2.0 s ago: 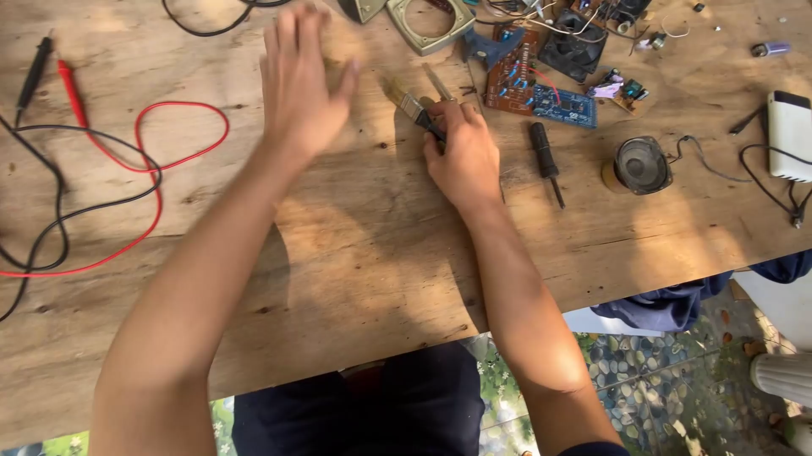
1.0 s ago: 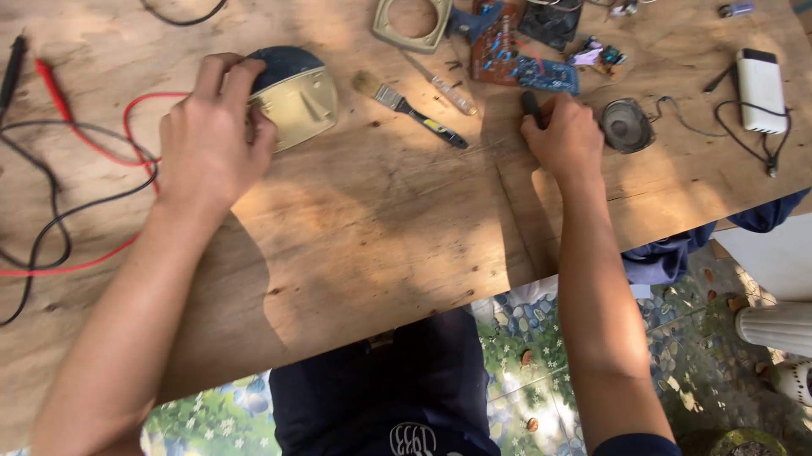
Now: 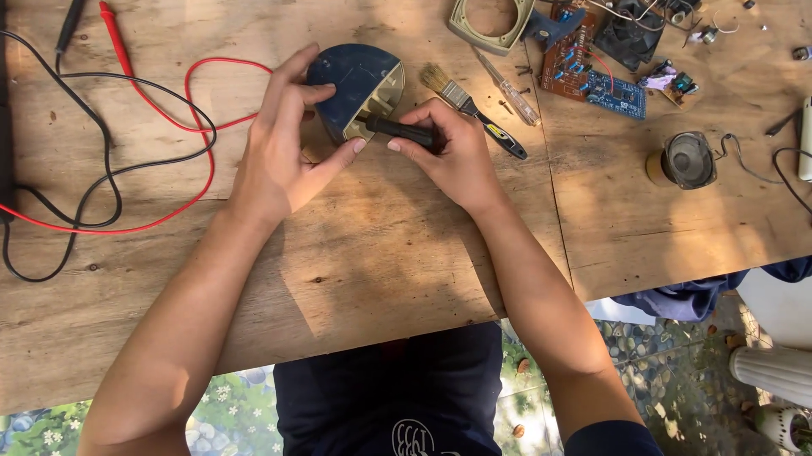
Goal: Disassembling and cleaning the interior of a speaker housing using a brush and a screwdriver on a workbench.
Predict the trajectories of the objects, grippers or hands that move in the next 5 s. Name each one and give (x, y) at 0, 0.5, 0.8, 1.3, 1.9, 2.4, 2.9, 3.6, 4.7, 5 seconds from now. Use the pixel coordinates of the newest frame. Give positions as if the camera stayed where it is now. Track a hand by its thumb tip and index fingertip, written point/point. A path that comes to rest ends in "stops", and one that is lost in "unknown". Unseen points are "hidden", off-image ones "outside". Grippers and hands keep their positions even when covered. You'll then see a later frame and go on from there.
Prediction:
dark blue speaker housing with beige interior: (354, 90) (391, 128) (411, 164) (401, 157) (405, 150) (377, 135) (377, 131) (315, 106) (346, 139) (348, 143)
black-handled screwdriver: (393, 128) (538, 100) (518, 90) (506, 102) (491, 109) (529, 86) stops
paintbrush with black and yellow handle: (476, 113) (476, 113) (476, 113) (476, 113) (476, 113) (476, 113) (473, 108) (458, 112) (439, 132) (435, 135)
left hand: (358, 139)/(328, 93) (399, 196)/(378, 139) (395, 235)/(426, 161) (407, 205)/(378, 111) (403, 189)/(390, 137) (391, 171)/(343, 97) (382, 158)/(348, 89) (284, 94)/(271, 51) (379, 196)/(362, 92) (380, 197)/(365, 94)
right hand: (391, 143)/(403, 127) (590, 98)/(560, 87) (568, 87)/(545, 80) (558, 87)/(554, 79) (530, 91)/(535, 77) (524, 89)/(544, 90) (486, 128)/(505, 127) (492, 95)/(479, 107) (478, 93)/(448, 110) (460, 99)/(437, 122)

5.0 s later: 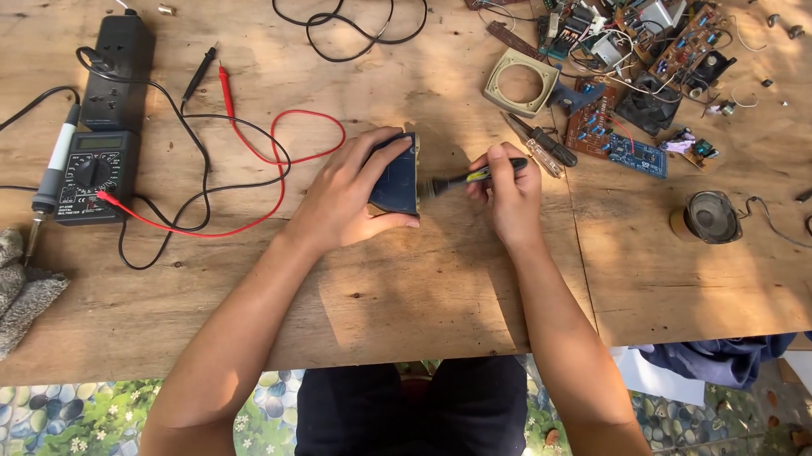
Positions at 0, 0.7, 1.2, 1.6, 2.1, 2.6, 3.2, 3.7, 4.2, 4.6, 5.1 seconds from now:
dark blue speaker housing with beige interior: (396, 176) (395, 169) (397, 168) (396, 166) (392, 163) (391, 164) (384, 167) (377, 167) stops
paintbrush with black and yellow handle: (468, 177) (457, 169) (451, 163) (459, 159) (452, 160) (442, 168) (426, 191) (444, 169) (442, 166) (433, 182) (446, 167)
left hand: (418, 223)/(414, 139) (416, 219)/(407, 135) (413, 212)/(402, 131) (411, 211)/(396, 129) (411, 206)/(394, 125) (411, 205)/(394, 127) (408, 205)/(393, 129) (404, 205)/(391, 127) (404, 204)/(390, 125) (401, 203)/(385, 122) (400, 203)/(382, 122)
right hand: (491, 148)/(470, 167) (475, 157)/(456, 167) (471, 161)/(454, 161) (474, 159)/(459, 159) (461, 168)/(447, 161) (449, 178)/(437, 170) (437, 184)/(427, 177) (457, 172)/(442, 169) (460, 170)/(446, 164) (446, 183)/(435, 178) (454, 175)/(443, 167)

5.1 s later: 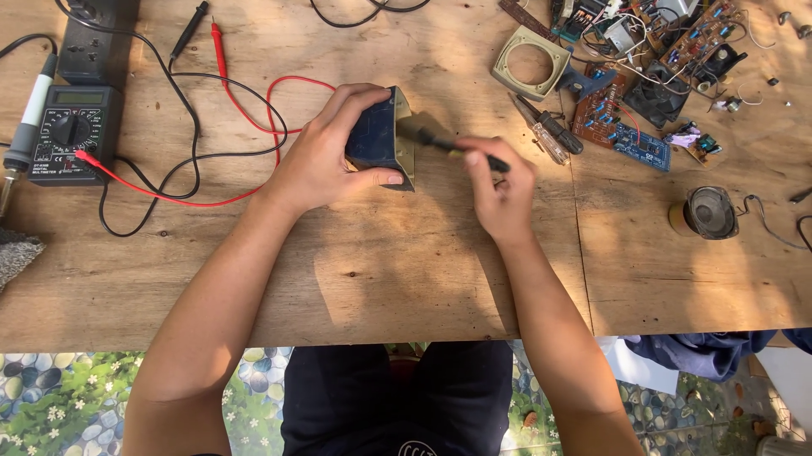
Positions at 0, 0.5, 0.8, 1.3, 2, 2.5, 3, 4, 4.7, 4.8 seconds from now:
right hand: (460, 155)/(448, 146) (464, 154)/(452, 147) (468, 153)/(452, 152) (478, 144)/(464, 139) (474, 142)/(461, 143) (493, 138)/(474, 140) (489, 142)/(470, 142) (484, 141)/(467, 138) (452, 156)/(453, 142) (453, 154)/(453, 139)

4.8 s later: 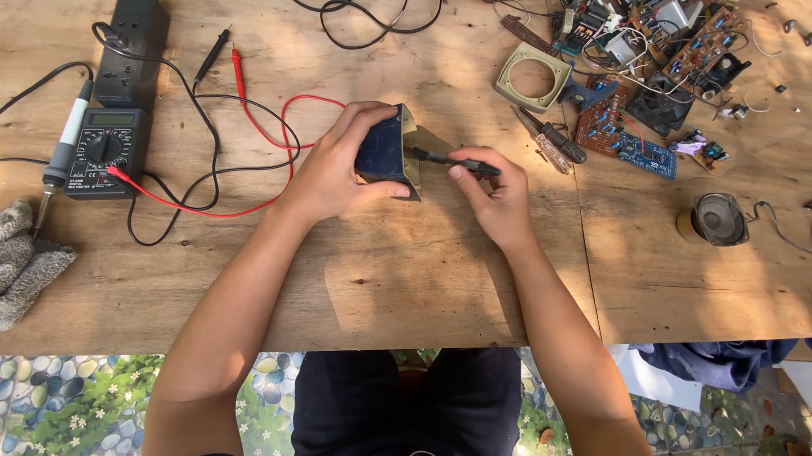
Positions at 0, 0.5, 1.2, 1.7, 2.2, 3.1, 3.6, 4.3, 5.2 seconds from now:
paintbrush with black and yellow handle: (444, 160) (443, 156) (446, 156) (451, 161) (451, 159) (457, 150) (461, 154) (456, 162) (471, 153)
right hand: (456, 164)/(455, 150) (464, 160)/(459, 143) (463, 160)/(459, 142) (467, 166)/(460, 152) (468, 162)/(461, 148) (468, 152)/(468, 147) (475, 151)/(470, 150) (475, 152)/(469, 160) (487, 150)/(481, 156)

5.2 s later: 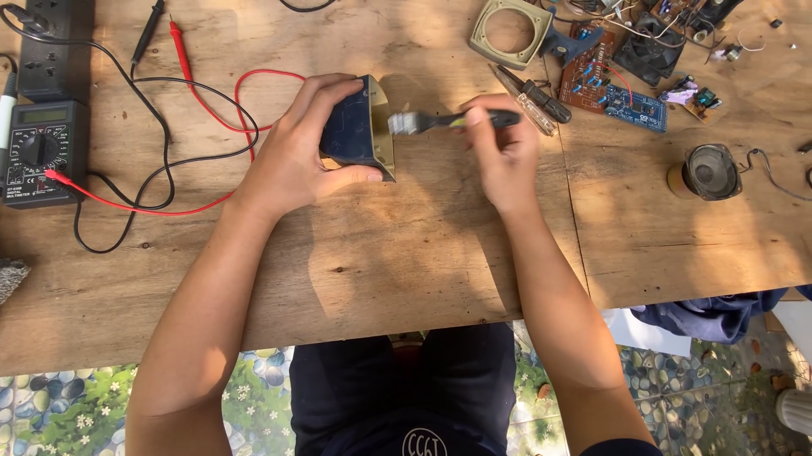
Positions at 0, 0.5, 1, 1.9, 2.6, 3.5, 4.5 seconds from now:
dark blue speaker housing with beige interior: (357, 127) (339, 95) (267, 85) (253, 79) (270, 89) (362, 115) (356, 114)
paintbrush with black and yellow handle: (447, 120) (511, 105) (559, 68) (569, 59) (568, 68) (421, 120) (442, 108)
left hand: (384, 178)/(361, 84) (369, 154)/(309, 62) (323, 113)/(194, 68) (315, 112)/(190, 75) (326, 118)/(200, 75) (353, 186)/(318, 82) (380, 165)/(333, 77)
right hand: (463, 117)/(458, 123) (548, 93)/(536, 101) (573, 88)/(570, 62) (591, 88)/(587, 58) (591, 89)/(585, 65) (454, 130)/(441, 116) (466, 118)/(456, 109)

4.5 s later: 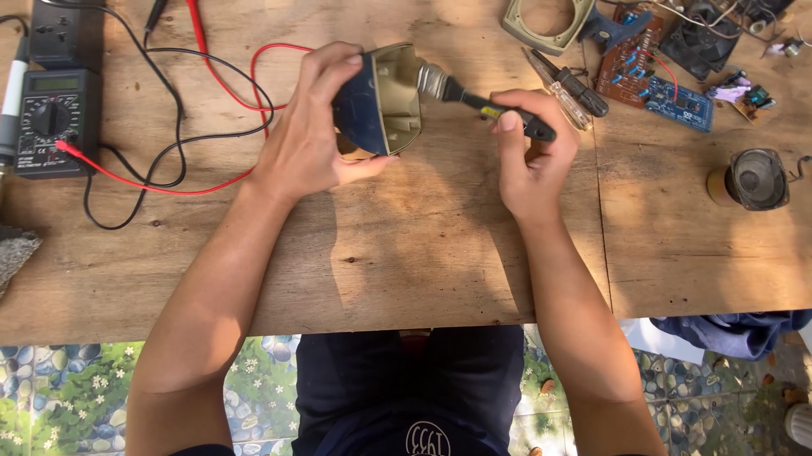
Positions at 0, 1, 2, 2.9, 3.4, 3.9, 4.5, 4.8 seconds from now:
dark blue speaker housing with beige interior: (378, 101) (382, 109) (379, 124) (380, 120) (380, 117) (379, 117) (380, 134) (388, 128)
paintbrush with black and yellow handle: (472, 100) (442, 117) (456, 135) (452, 147) (442, 140) (441, 127) (448, 133) (457, 137)
left hand: (400, 157)/(357, 59) (404, 177)/(377, 65) (402, 178)/(385, 80) (409, 179)/(387, 80) (409, 180)/(387, 77) (409, 181)/(389, 77) (406, 178)/(393, 111) (401, 184)/(374, 73)
right hand: (499, 112)/(488, 101) (459, 135)/(446, 115) (467, 135)/(448, 130) (464, 140)/(446, 138) (470, 127)/(441, 129) (449, 132)/(436, 115) (462, 132)/(446, 126) (475, 128)/(456, 129)

